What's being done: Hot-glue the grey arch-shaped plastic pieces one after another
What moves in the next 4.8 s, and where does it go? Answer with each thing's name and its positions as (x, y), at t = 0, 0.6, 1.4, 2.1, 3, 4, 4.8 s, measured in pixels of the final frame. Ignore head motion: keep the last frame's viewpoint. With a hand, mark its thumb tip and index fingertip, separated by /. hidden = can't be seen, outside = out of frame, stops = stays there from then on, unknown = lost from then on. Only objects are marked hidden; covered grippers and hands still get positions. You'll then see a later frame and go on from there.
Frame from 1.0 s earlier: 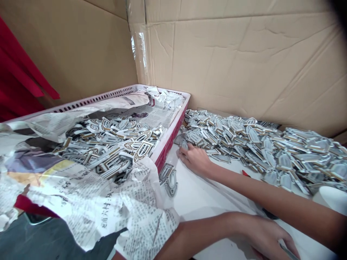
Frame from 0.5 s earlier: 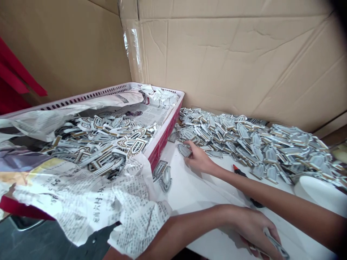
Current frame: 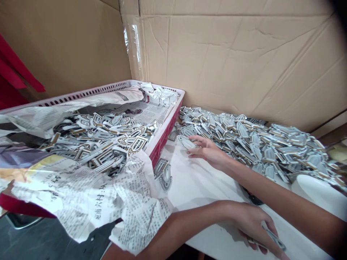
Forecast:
grey arch-shaped plastic piece: (187, 144) (278, 148) (318, 167) (286, 165) (269, 163) (277, 167) (276, 167)
grey arch-shaped plastic piece with slots: (273, 236) (273, 229) (268, 222) (261, 173) (247, 165) (252, 162) (251, 163)
left hand: outside/(276, 251) outside/(278, 237) (297, 247)/(275, 229) (274, 170)/(268, 165) (273, 173)/(263, 169) (275, 179)/(272, 176) (273, 179)/(272, 172)
right hand: (190, 151)/(190, 140) (293, 165)/(283, 148) (330, 188)/(311, 168) (296, 182)/(286, 166) (284, 184)/(277, 163) (287, 187)/(288, 167) (287, 188)/(288, 167)

